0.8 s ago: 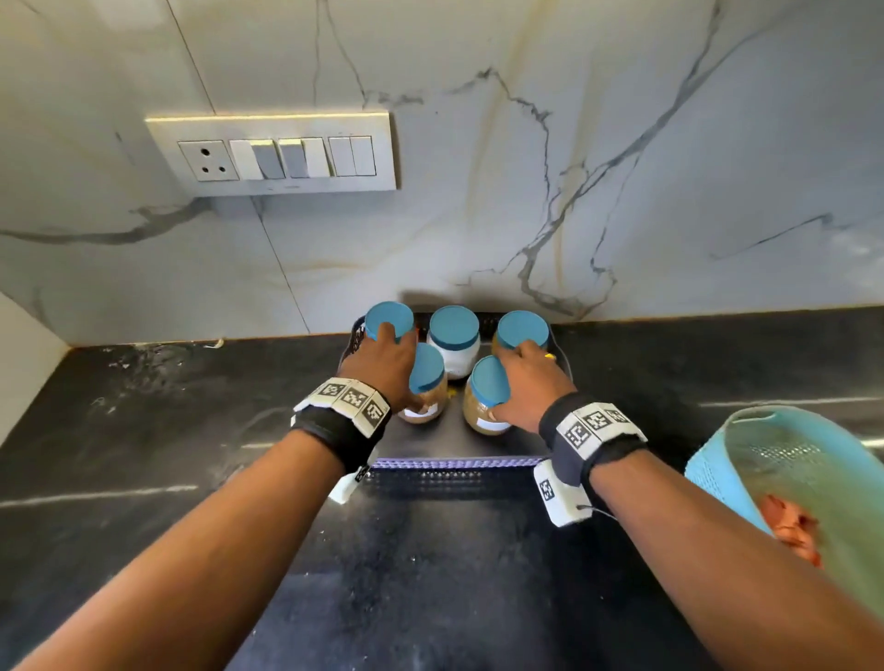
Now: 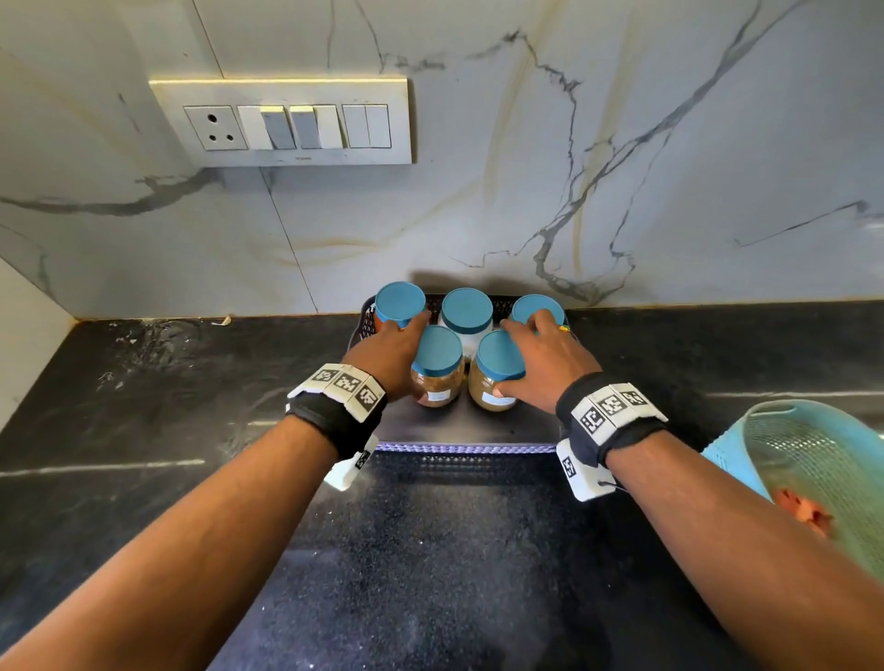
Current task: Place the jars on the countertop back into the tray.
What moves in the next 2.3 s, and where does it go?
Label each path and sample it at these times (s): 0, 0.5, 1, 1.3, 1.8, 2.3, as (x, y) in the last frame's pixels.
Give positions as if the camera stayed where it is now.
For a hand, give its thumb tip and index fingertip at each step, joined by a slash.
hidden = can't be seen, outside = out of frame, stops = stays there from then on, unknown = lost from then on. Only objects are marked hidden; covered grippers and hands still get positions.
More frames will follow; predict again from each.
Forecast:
left hand: (423, 393)/(423, 314) (406, 370)/(373, 279) (392, 367)/(392, 292) (415, 392)/(394, 352) (427, 415)/(410, 399) (399, 425)/(421, 420)
right hand: (497, 388)/(510, 326) (500, 368)/(564, 299) (503, 325)/(542, 292) (507, 394)/(545, 344) (506, 411)/(532, 409) (524, 422)/(527, 424)

